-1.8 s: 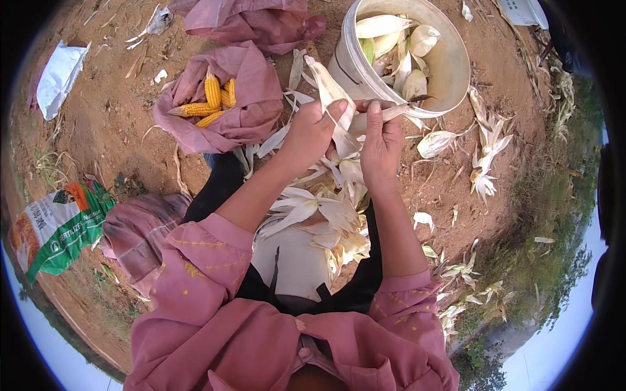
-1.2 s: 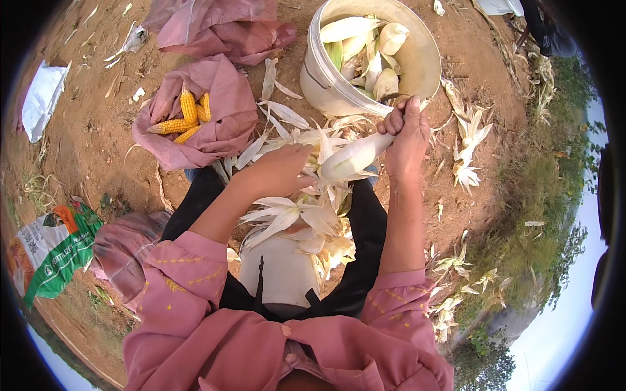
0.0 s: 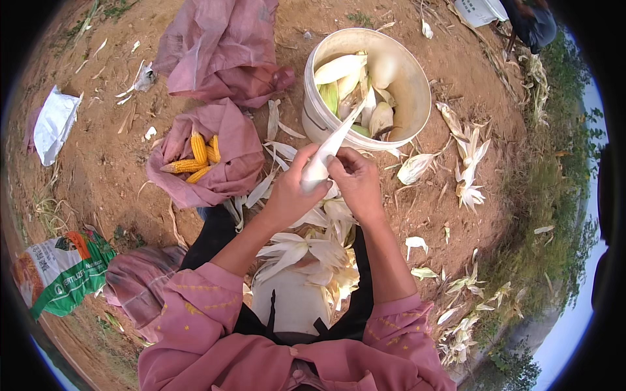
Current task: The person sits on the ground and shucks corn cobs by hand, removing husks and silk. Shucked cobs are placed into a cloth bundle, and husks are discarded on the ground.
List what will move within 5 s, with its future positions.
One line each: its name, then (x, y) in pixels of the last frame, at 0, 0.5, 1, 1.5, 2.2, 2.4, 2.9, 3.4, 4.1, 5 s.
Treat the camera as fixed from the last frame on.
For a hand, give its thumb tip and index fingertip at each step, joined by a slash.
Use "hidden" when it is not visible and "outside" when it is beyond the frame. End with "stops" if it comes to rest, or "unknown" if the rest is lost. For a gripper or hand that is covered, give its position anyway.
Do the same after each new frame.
ear of corn with pale husk: (323, 158) (323, 159) (325, 159) (321, 157) (325, 161) (326, 163) (303, 177) (299, 195) (258, 162) (287, 160)
left hand: (327, 186)/(319, 148) (323, 184)/(318, 145) (322, 187)/(319, 145) (324, 172)/(320, 145) (326, 178)/(323, 151) (326, 182)/(322, 154) (306, 155)/(307, 152) (295, 147)/(302, 151) (245, 121)/(248, 126) (269, 132)/(286, 133)
right hand: (328, 160)/(327, 155) (326, 161)/(323, 155) (328, 164)/(321, 156) (334, 154)/(327, 161) (339, 153)/(332, 163) (340, 152)/(331, 161) (333, 147)/(323, 148) (318, 161)/(306, 160) (291, 213)/(304, 184) (278, 198)/(286, 177)

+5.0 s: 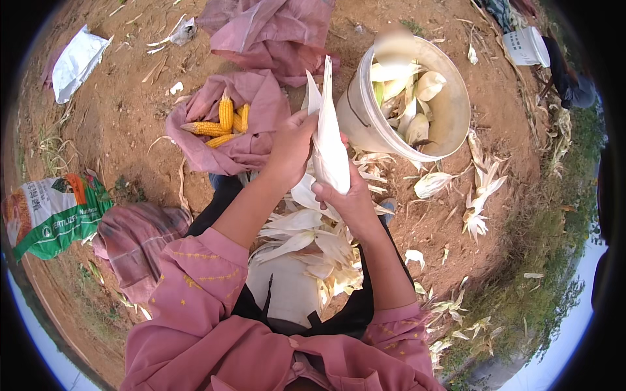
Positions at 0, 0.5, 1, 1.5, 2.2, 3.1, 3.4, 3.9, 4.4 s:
ear of corn with pale husk: (331, 147) (344, 175) (399, 169) (390, 173) (363, 179) (363, 156) stops
left hand: (319, 114)/(335, 119) (339, 129)/(351, 134) (345, 224)/(337, 218) (371, 214)/(371, 194) (360, 152)/(366, 148) (369, 183)/(356, 155) (357, 178)/(353, 145) (361, 177)/(355, 148) (362, 171)/(355, 156)
right hand: (315, 183)/(323, 164) (358, 153)/(352, 145) (435, 147)/(415, 145) (427, 146)/(408, 146) (385, 147)/(359, 149) (373, 159)/(371, 156) (370, 154)/(369, 155) (371, 158)/(370, 161) (377, 147)/(369, 154)

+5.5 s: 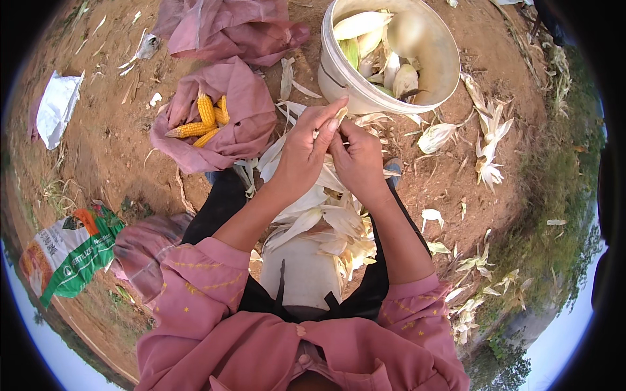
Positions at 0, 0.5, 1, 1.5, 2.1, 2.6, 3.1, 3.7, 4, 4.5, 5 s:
ear of corn with pale husk: (331, 137) (285, 136) (275, 133) (292, 114) (279, 102) (322, 117) (328, 116) (329, 119) (330, 126) (331, 125) (332, 135)
left hand: (339, 125)/(341, 107) (208, 83)/(241, 74) (202, 78)/(235, 68) (280, 86)/(296, 95) (278, 83)/(273, 87) (331, 127)/(322, 108) (339, 140)/(327, 111) (340, 144)/(331, 112) (340, 139)/(335, 117) (339, 136)/(335, 131) (344, 137)/(343, 134)
right hand: (329, 129)/(333, 131) (408, 102)/(390, 100) (322, 153)/(333, 133) (293, 163)/(308, 152) (286, 213)/(298, 202) (338, 112)/(341, 109) (344, 117)/(344, 123) (348, 115)/(347, 118) (347, 117)/(346, 119) (346, 106)/(341, 113) (354, 109)/(344, 118)

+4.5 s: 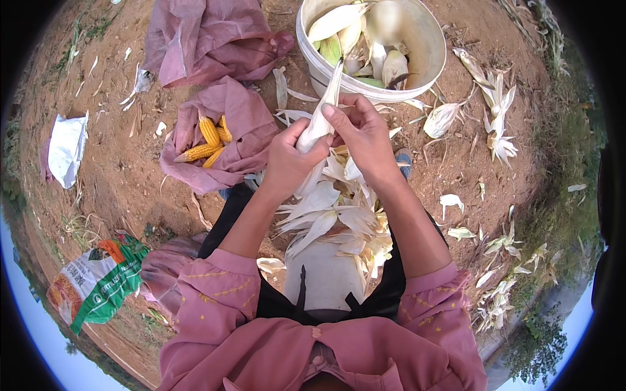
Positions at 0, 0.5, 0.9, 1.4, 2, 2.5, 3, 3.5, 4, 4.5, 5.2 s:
ear of corn with pale husk: (319, 127) (322, 137) (322, 136) (304, 155) (305, 186) (249, 151) (269, 153) (285, 133) (277, 146) (293, 127) (306, 126)
left hand: (329, 137)/(326, 133) (333, 137)/(334, 134) (337, 150)/(332, 145) (270, 105)/(294, 120) (279, 107)/(291, 128) (186, 100)/(208, 115) (210, 94)/(229, 109) (301, 114)/(291, 111) (291, 112)/(302, 116) (300, 110)/(295, 103) (291, 114)/(299, 110)
right hand: (328, 106)/(326, 114) (337, 107)/(331, 119) (332, 117)/(328, 126) (313, 128)/(298, 127) (294, 143)/(302, 156) (309, 227)/(327, 223) (285, 190)/(298, 166) (297, 195)/(305, 181) (303, 195)/(303, 185) (305, 143)/(317, 117) (296, 167)/(318, 118)

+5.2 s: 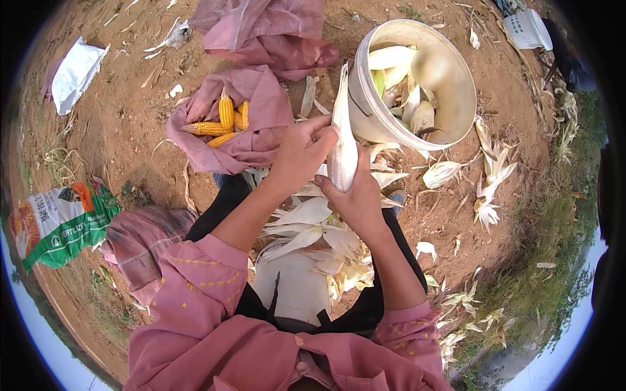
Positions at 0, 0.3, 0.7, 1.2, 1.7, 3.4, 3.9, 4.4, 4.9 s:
ear of corn with pale husk: (342, 145) (342, 146) (344, 146) (346, 146) (346, 147) (361, 172) (397, 168) (360, 148) (358, 148)
left hand: (336, 129)/(341, 128) (335, 131)/(342, 126) (334, 129)/(342, 127) (336, 124)/(340, 128) (338, 126)/(343, 123) (343, 122)/(357, 131) (345, 165)/(335, 151) (362, 178)/(357, 142) (358, 180)/(352, 141)
right hand: (320, 180)/(353, 141) (321, 180)/(354, 143) (324, 181)/(353, 150) (326, 180)/(352, 151) (325, 181)/(353, 154) (401, 146)/(383, 143) (434, 139)/(417, 137) (401, 138)/(397, 131) (384, 144)/(378, 144)

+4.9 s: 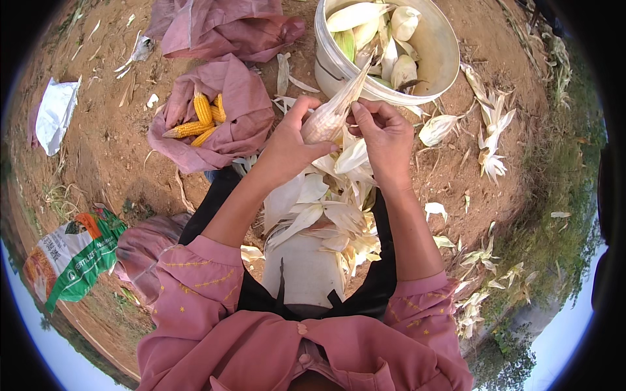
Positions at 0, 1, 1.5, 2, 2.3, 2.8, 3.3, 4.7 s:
ear of corn with pale husk: (331, 115) (333, 120) (335, 123) (332, 122) (333, 120) (323, 136) (292, 121) (309, 130)
left hand: (337, 149)/(324, 109) (341, 140)/(333, 113) (336, 151)/(334, 120) (332, 149)/(328, 119) (333, 148)/(332, 115) (326, 111)/(337, 114) (279, 85)/(298, 94) (259, 86)/(295, 79)
right hand: (357, 106)/(353, 106) (367, 107)/(360, 110) (365, 100)/(358, 106) (370, 95)/(362, 104) (377, 99)/(368, 100) (369, 107)/(349, 99) (345, 108)/(331, 113) (297, 149)/(313, 107)

